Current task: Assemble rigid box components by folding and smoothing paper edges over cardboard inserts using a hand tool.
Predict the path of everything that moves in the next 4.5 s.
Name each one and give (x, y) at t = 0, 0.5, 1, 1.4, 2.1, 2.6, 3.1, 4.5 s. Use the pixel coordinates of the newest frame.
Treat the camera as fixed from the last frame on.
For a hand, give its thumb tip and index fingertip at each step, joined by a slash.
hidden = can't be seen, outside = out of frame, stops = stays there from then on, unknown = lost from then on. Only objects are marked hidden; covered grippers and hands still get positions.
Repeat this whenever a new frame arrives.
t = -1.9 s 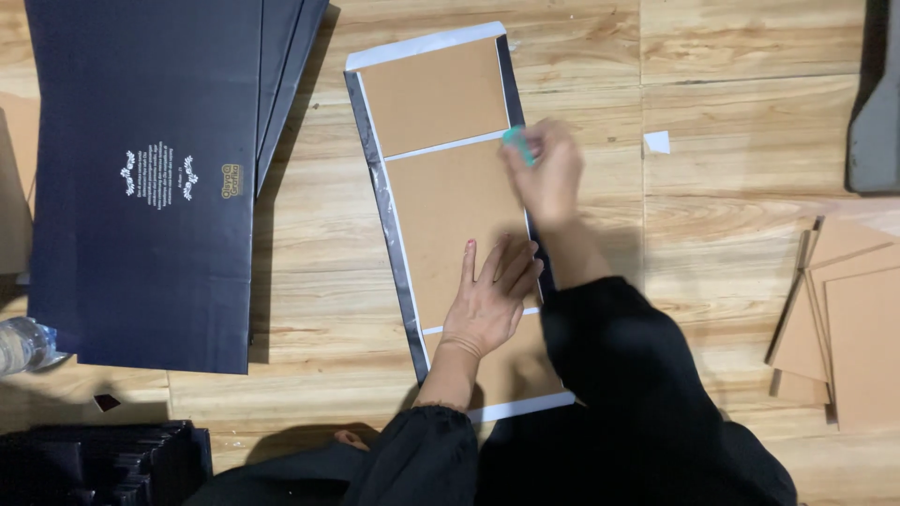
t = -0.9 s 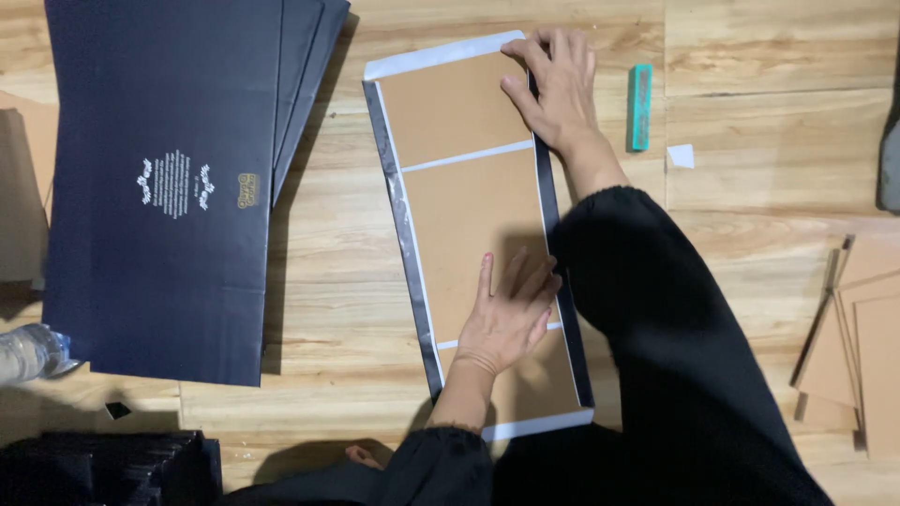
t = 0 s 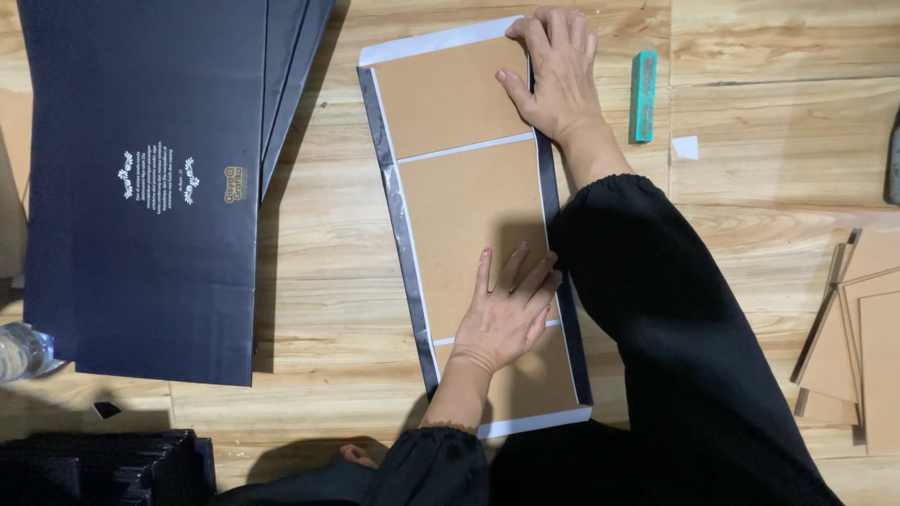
navy paper cover with cardboard inserts: (472, 228) (483, 234) (458, 266) (456, 278) (464, 286) (460, 283) (460, 283) (475, 284)
left hand: (545, 308)/(558, 277) (537, 319)/(555, 281) (525, 333)/(529, 314) (624, 233)/(645, 224) (650, 249)/(647, 224) (637, 250)/(644, 221) (635, 249)/(647, 224) (597, 296)/(600, 245)
right hand: (496, 73)/(513, 37) (541, 71)/(564, 39) (625, 239)/(644, 231) (684, 284)/(682, 264) (639, 286)/(663, 269) (638, 285)/(663, 272) (638, 285)/(663, 272) (617, 261)/(662, 224)

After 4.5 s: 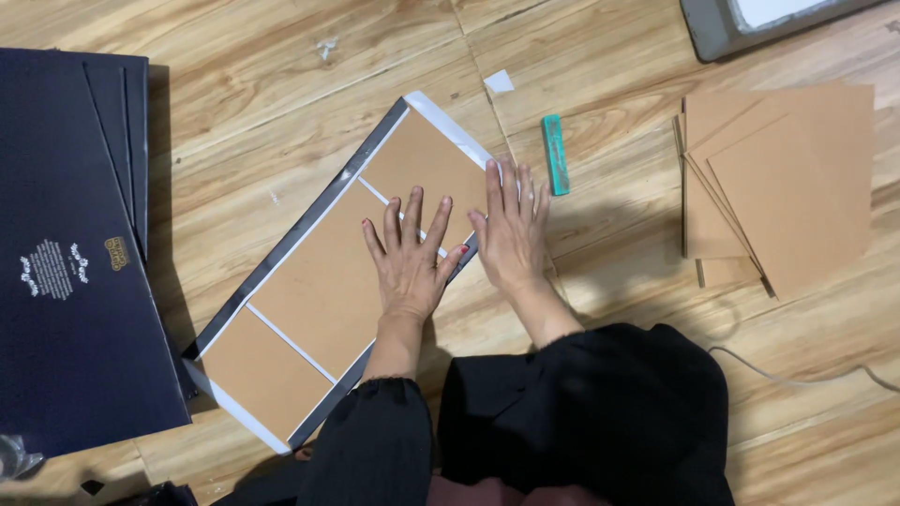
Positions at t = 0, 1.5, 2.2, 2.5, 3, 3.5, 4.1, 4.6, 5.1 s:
navy paper cover with cardboard inserts: (345, 274) (341, 283) (345, 281) (342, 286) (344, 286) (350, 278) (350, 307) (356, 283) (363, 284)
teal smoothing tool: (555, 155) (463, 263) (495, 173) (448, 257) (491, 210) (356, 455) (348, 423) (503, 211) (589, 188)
left hand: (465, 248)/(450, 202) (449, 270)/(403, 227) (431, 259)/(403, 219) (398, 313)/(366, 276) (388, 351)/(356, 310) (292, 355)/(293, 329) (325, 419)/(321, 377) (322, 381)/(303, 357) (317, 330)/(252, 295)
right hand: (470, 211)/(492, 164) (486, 268)/(481, 257) (511, 195)/(515, 172) (494, 257)/(496, 244) (500, 238)/(492, 213) (388, 452)/(369, 438) (381, 424)/(355, 415) (515, 233)/(510, 211) (571, 201)/(599, 186)

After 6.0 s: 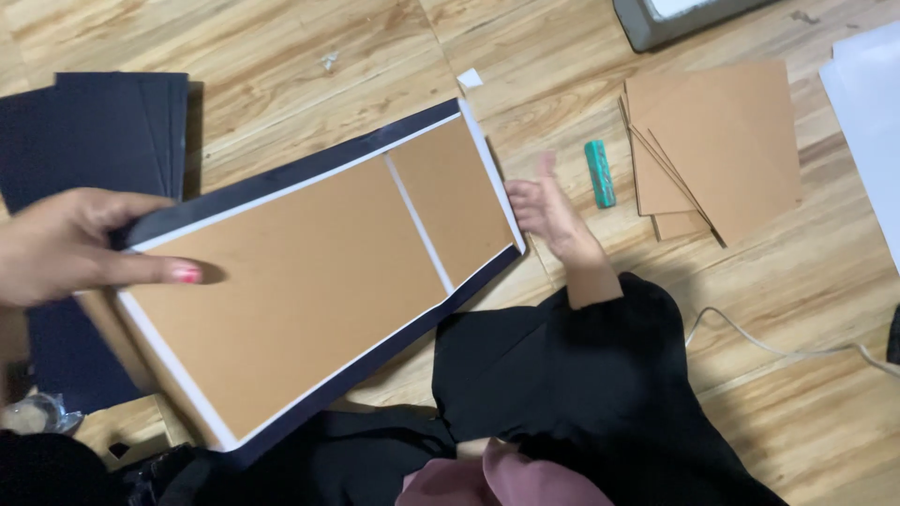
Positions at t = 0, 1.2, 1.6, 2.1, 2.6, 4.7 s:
navy paper cover with cardboard inserts: (302, 281) (304, 262) (297, 264) (296, 271) (299, 266) (276, 167)
teal smoothing tool: (600, 173) (587, 150) (419, 149) (433, 198) (459, 267) hidden
left hand: (196, 279)/(222, 245) (449, 246)/(442, 200) (445, 240)/(438, 199) (436, 242)/(436, 204) (431, 238)/(434, 208) (35, 257)/(16, 236)
right hand: (549, 156)/(491, 183) (585, 172)/(596, 142) (430, 168)/(431, 147) (440, 212)/(448, 197) (471, 266)/(463, 259) (657, 181)/(554, 200)

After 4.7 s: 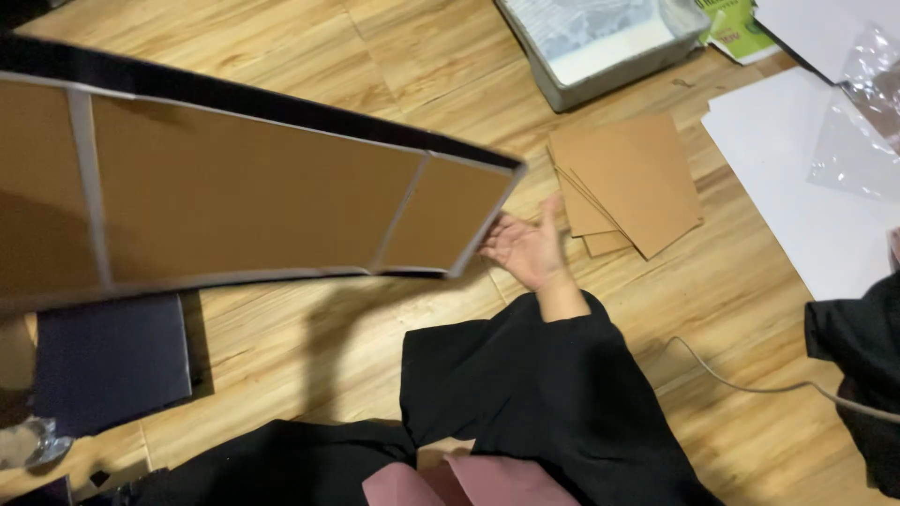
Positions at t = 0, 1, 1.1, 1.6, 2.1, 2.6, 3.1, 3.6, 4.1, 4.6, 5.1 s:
navy paper cover with cardboard inserts: (260, 190) (327, 314) (326, 314) (326, 311) (327, 316) (321, 311) (327, 317) (324, 313) (327, 312) (326, 313) (332, 308)
teal smoothing tool: hidden (521, 241) (521, 241) (521, 241) (521, 241) (490, 239) (433, 223) (455, 299) (412, 195) (462, 297) (412, 212)
left hand: (66, 266)/(55, 250) (416, 326)/(380, 254) (415, 326)/(379, 254) (424, 308)/(405, 220) (421, 308)/(427, 218) (425, 306)/(423, 221) (426, 307)/(420, 227) (426, 307)/(417, 227) (430, 305)/(407, 216) (428, 308)/(378, 230) (366, 336)/(305, 347)
right hand: (558, 194)/(481, 213) (433, 265)/(443, 228) (428, 291)/(439, 223) (435, 299)/(444, 216) (442, 301)/(428, 250) (497, 249)/(498, 236) (443, 236)/(445, 223) (472, 315)/(468, 299) (423, 212)/(426, 199) (476, 309)/(475, 291) (422, 225)/(422, 191)

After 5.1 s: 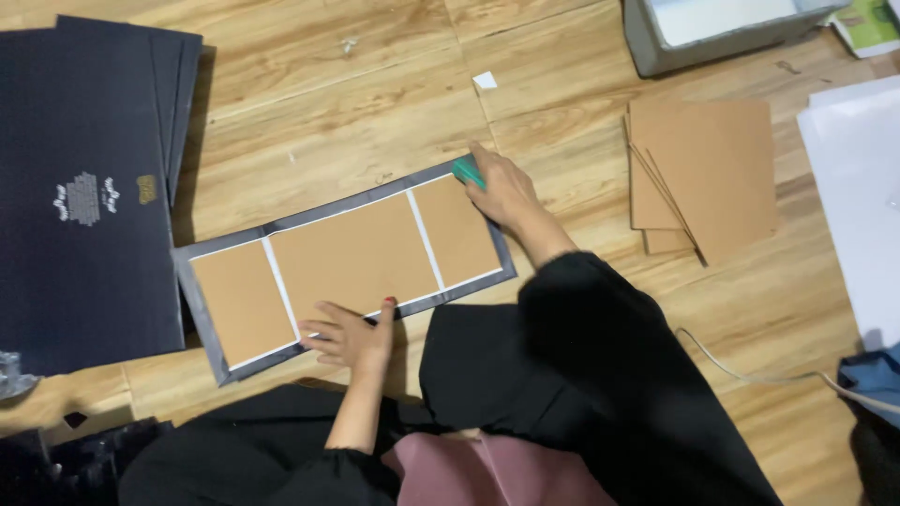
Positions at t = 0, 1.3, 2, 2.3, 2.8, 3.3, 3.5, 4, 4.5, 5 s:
navy paper cover with cardboard inserts: (352, 264) (365, 199) (365, 199) (365, 199) (365, 199) (360, 191) (364, 190) (368, 226) (377, 231) (380, 225)
teal smoothing tool: (468, 174) (491, 312) (487, 355) (476, 357) (477, 348) (490, 305) (493, 300) (464, 289) (390, 140) (394, 218)
left hand: (392, 304)/(321, 307) (460, 395)/(460, 387) (448, 422)/(442, 408) (456, 429)/(443, 419) (456, 405)/(447, 400) (379, 302)/(364, 271) (382, 316)/(358, 275) (382, 289)/(354, 253) (385, 261)/(360, 221) (386, 259)/(361, 222)
right hand: (472, 189)/(476, 148) (486, 298)/(502, 271) (485, 350)/(487, 316) (479, 351)/(475, 320) (476, 335)/(480, 313) (487, 290)/(491, 279) (490, 288)/(492, 276) (465, 283)/(468, 265) (403, 150)/(407, 133) (410, 228)/(413, 215)

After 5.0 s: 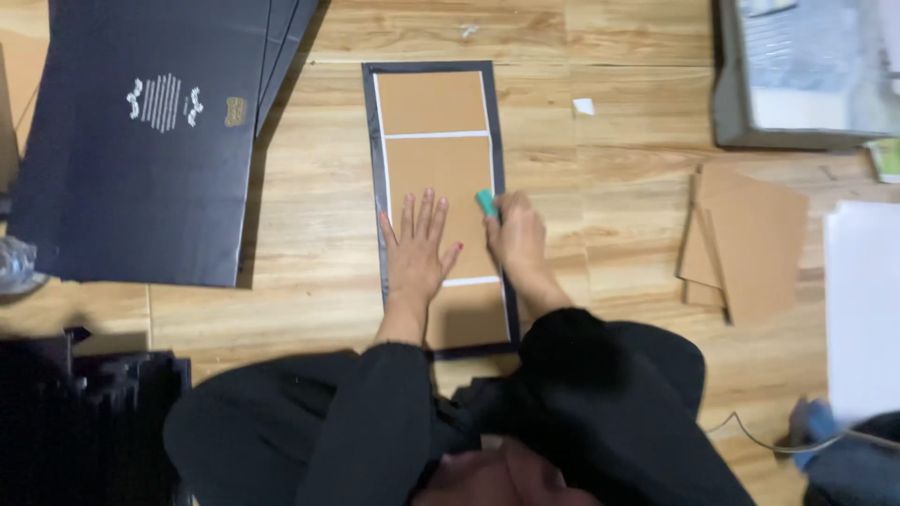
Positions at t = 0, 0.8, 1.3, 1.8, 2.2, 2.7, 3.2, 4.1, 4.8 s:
navy paper cover with cardboard inserts: (440, 208) (445, 185) (443, 194) (439, 199) (421, 169) (389, 194) (395, 229) (389, 251) (387, 247)
teal smoothing tool: (488, 207) (540, 294) (530, 303) (516, 311) (552, 286) (551, 276) (588, 203) (533, 188) (544, 260)
left hand: (461, 243)/(446, 201) (394, 268)/(378, 261) (402, 287)/(385, 268) (401, 292)/(379, 277) (346, 245)/(343, 205) (419, 229)/(403, 187) (469, 310)/(461, 267) (505, 269)/(503, 225) (506, 271)/(502, 226)
right hand: (491, 220)/(497, 208) (540, 291)/(553, 282) (527, 299)/(538, 288) (512, 328)/(523, 311) (538, 299)/(557, 290) (544, 285)/(557, 277) (579, 217)/(590, 204) (534, 200)/(537, 183) (549, 272)/(552, 255)

